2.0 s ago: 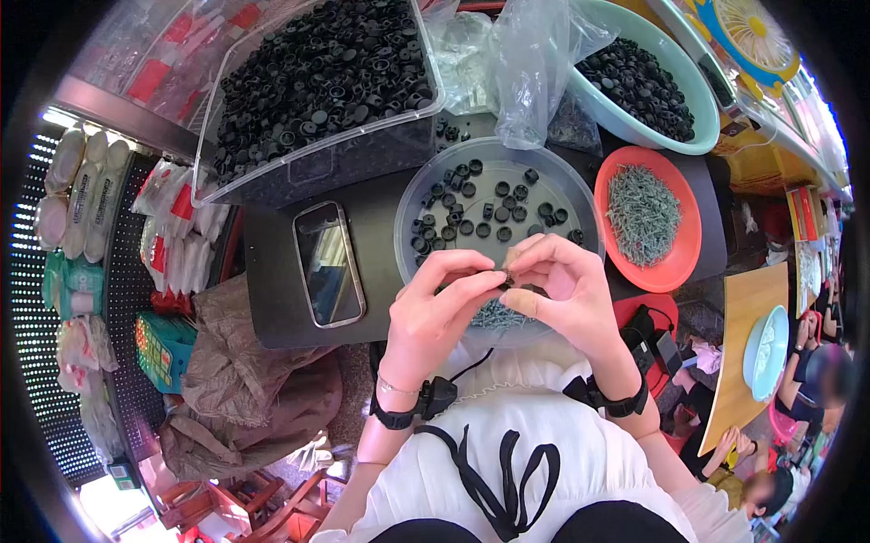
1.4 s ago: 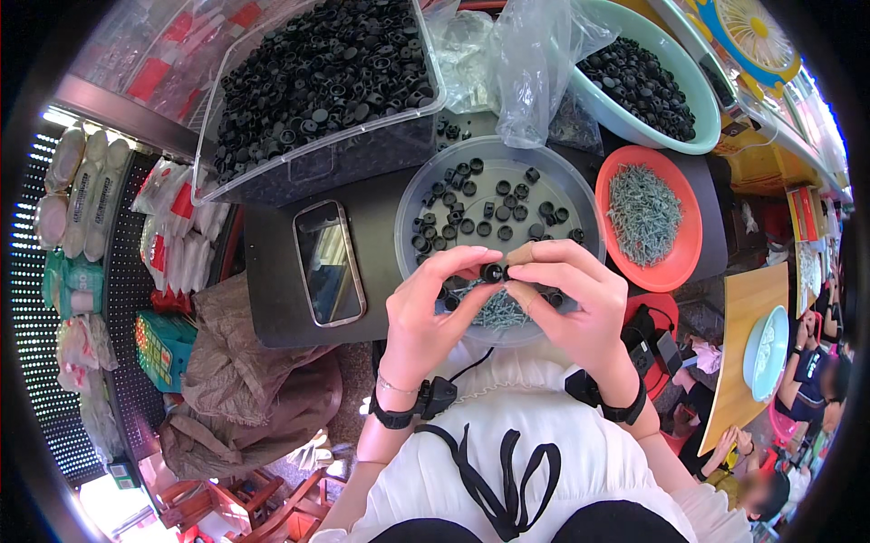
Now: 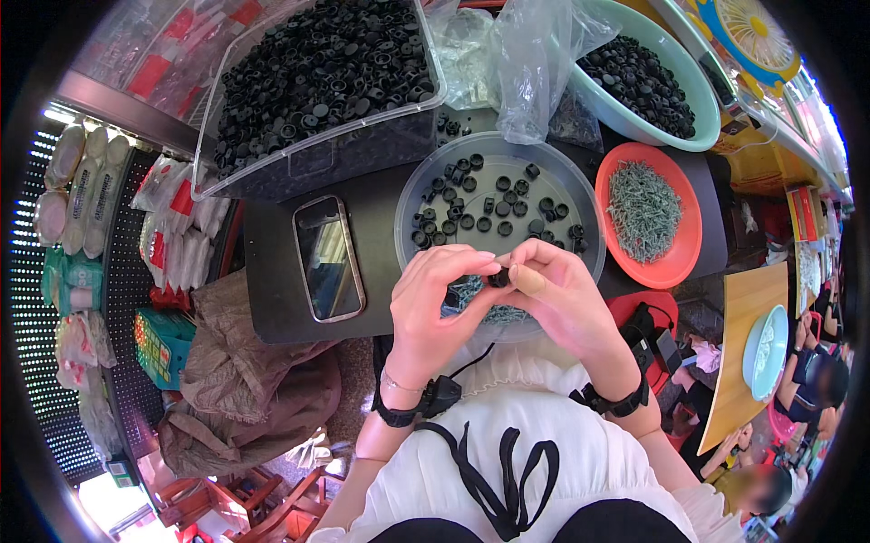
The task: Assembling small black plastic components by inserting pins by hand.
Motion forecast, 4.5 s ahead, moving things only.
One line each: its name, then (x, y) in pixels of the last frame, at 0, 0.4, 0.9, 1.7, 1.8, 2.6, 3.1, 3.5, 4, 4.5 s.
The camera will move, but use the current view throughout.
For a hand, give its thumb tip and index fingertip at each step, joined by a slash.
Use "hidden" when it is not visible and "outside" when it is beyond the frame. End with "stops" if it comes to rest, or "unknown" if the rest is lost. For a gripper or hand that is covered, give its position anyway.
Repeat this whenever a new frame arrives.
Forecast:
black plastic wheel assembly: (499, 278) (504, 287) (662, 121) hidden hidden hidden hidden hidden hidden hidden
small metal pin: hidden hidden hidden hidden hidden (525, 254) (529, 256) (542, 263) (552, 241) (571, 231)
small black plastic cap: hidden hidden hidden hidden hidden hidden hidden hidden (538, 227) (564, 223)
small black plastic wheel: hidden hidden hidden hidden hidden hidden hidden hidden (517, 230) (542, 230)
left hand: (497, 284)/(482, 258) (503, 291)/(490, 261) (442, 268)/(427, 220) (422, 255)/(407, 215) (421, 254)/(406, 214) (422, 223)/(422, 198) (425, 224)/(425, 190) (430, 222)/(433, 208) (531, 237)/(535, 219) (557, 237)/(558, 213)
right hand: (514, 268)/(509, 268) (514, 283)/(524, 273) (658, 130)/(660, 116) (533, 200)/(531, 189) (535, 200)/(531, 188) (533, 259)/(538, 239) (545, 264)/(541, 253) (552, 269)/(552, 256) (559, 258)/(562, 241) (578, 250)/(580, 228)

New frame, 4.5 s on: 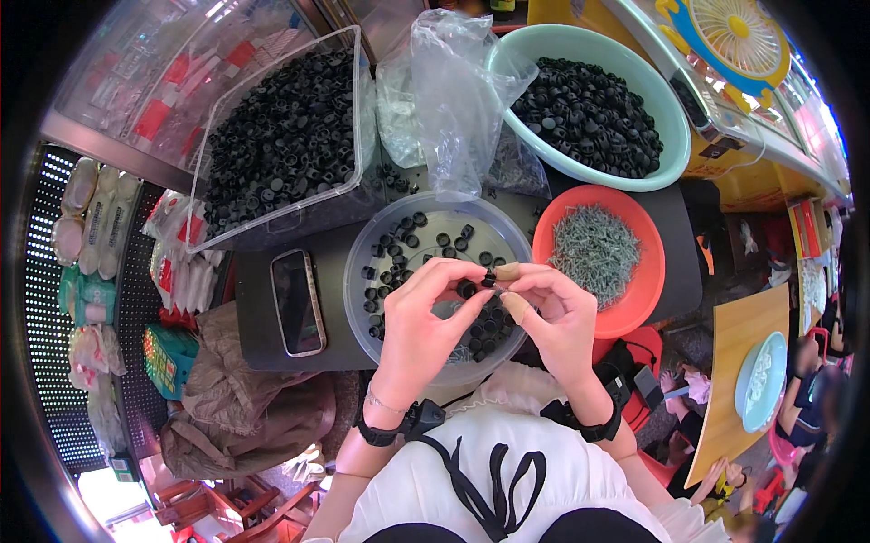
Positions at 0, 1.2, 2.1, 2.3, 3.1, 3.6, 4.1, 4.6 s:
small black plastic cap: (488, 281) (475, 284) (421, 317) (408, 321) (413, 331) (418, 327) (467, 275) hidden
small black plastic wheel: (465, 288) (452, 299) (412, 319) (401, 321) (408, 331) (413, 327) (464, 278) hidden
left hand: (482, 294)/(480, 272) (466, 302)/(460, 276) (417, 332)/(395, 293) (408, 336)/(387, 297) (405, 341)/(391, 309) (410, 336)/(401, 305) (412, 325)/(399, 280) (400, 316)/(396, 283)
right hand: (506, 305)/(507, 284) (478, 298)/(482, 283) (427, 330)/(424, 316) (418, 334)/(411, 319) (427, 327)/(423, 319) (430, 327)/(426, 314) (482, 277)/(485, 258) (552, 213)/(546, 189)

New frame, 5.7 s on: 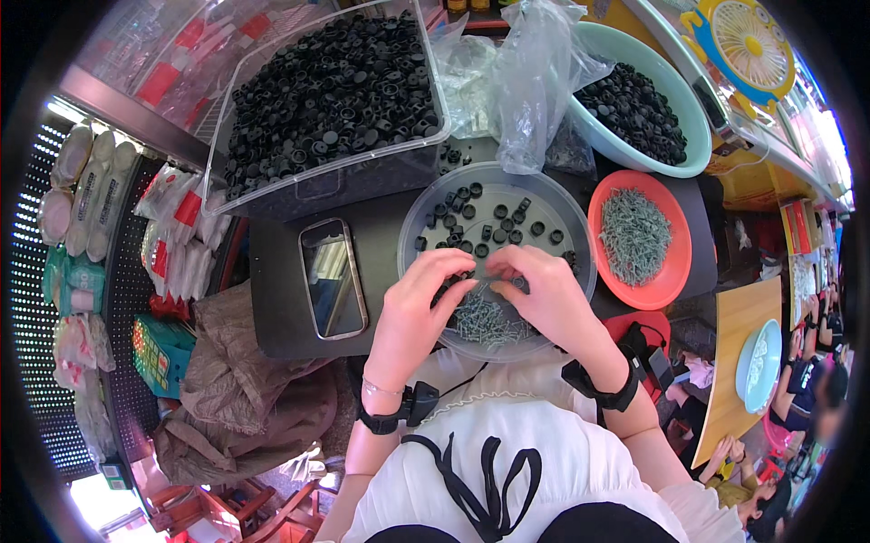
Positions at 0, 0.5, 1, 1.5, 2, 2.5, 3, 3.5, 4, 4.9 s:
small black plastic cap: (464, 274) (461, 273) (477, 284) (479, 286) (522, 284) (579, 267) (560, 264) (539, 278) (531, 279) (524, 293)
small black plastic wheel: hidden hidden hidden hidden hidden hidden (484, 261) (515, 269) (519, 277) (518, 293)
left hand: (469, 285)/(469, 266) (466, 286)/(460, 262) (476, 293)/(471, 261) (474, 299)/(477, 269) (503, 300)/(507, 264) (500, 278)/(505, 259) (480, 281)/(482, 262) (511, 284)/(511, 257) (515, 291)/(519, 262) (514, 300)/(517, 266)
right hand: (498, 285)/(494, 267) (506, 294)/(497, 275) (499, 294)/(494, 274) (498, 298)/(498, 285) (522, 304)/(529, 289) (564, 285)/(577, 255) (561, 279)/(563, 263) (539, 290)/(544, 272) (534, 293)/(536, 274) (531, 298)/(530, 285)

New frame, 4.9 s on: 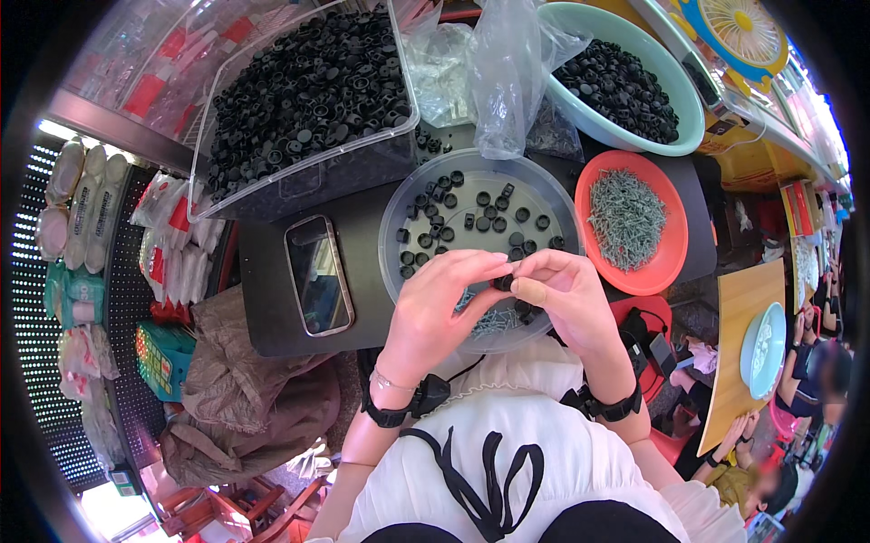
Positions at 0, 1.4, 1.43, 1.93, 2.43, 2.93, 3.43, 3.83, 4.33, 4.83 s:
small metal pin: hidden hidden hidden hidden (588, 250) (567, 277) (579, 266) (593, 270) (587, 277) hidden
left hand: (498, 289)/(497, 254) (404, 287)/(401, 255) (405, 289)/(401, 257) (420, 325)/(417, 297) (420, 323)/(414, 297) (414, 326)/(403, 291) (537, 319)/(539, 298) (544, 296)/(552, 281) (544, 286)/(547, 277) (515, 309)/(527, 285)
right hand: (515, 287)/(514, 273) (502, 278)/(489, 267) (491, 287)/(477, 276) (468, 265)/(457, 261) (595, 259)/(600, 248) (580, 284)/(582, 274) (590, 275)/(590, 264) (603, 280)/(604, 270) (600, 289)/(602, 278) (540, 316)/(556, 287)

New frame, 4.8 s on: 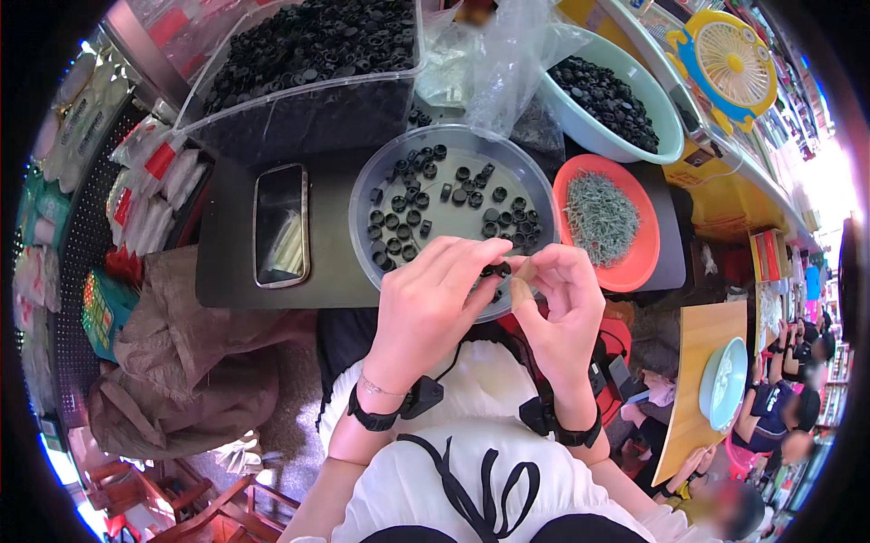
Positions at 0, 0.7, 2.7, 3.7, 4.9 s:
small black plastic cap: (503, 269) (498, 267) (518, 266) (508, 281) (507, 288)
small black plastic wheel: (487, 270) (479, 264) (493, 279) (493, 281) (498, 288)
left hand: (486, 278)/(504, 245) (480, 278)/(484, 249) (497, 290)/(493, 272) (493, 291)/(491, 271) (493, 299)/(492, 268)
right hand: (511, 289)/(532, 257) (501, 284)/(512, 247) (520, 278)/(522, 259) (507, 297)/(514, 276) (507, 310)/(513, 284)

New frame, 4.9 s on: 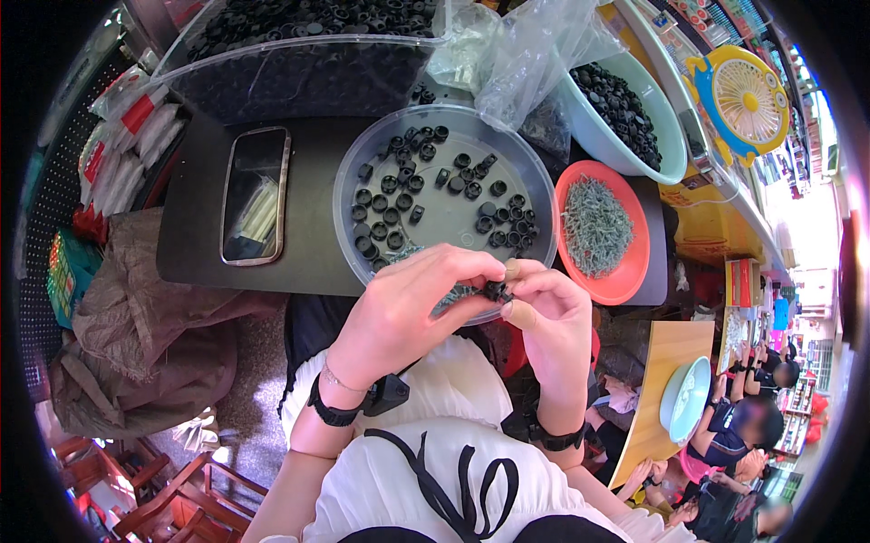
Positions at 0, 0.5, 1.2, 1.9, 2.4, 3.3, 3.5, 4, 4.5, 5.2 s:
small black plastic cap: (503, 292) (502, 296) (502, 308) (665, 139) hidden hidden hidden hidden hidden hidden
small black plastic wheel: (493, 291) (495, 295) (498, 307) (665, 139) hidden hidden hidden hidden hidden hidden
handful of black plastic caps: hidden hidden hidden hidden hidden hidden (366, 5) (362, 0) outside (480, 161)
left hand: (485, 302)/(493, 270) (497, 309)/(502, 277) (496, 313)/(508, 292) (270, 219)/(267, 207) (252, 220)/(250, 209) (396, 43)/outside (389, 36)/outside (380, 0)/outside outside (474, 173)/(497, 149)
right hand: (499, 314)/(509, 288) (507, 306)/(510, 286) (503, 316)/(534, 307) (663, 147)/(661, 133) (652, 131)/(653, 115) (508, 244)/(515, 227) (507, 246)/(513, 233) (509, 246)/(508, 237) (505, 246)/(504, 235) (502, 252)/(504, 237)

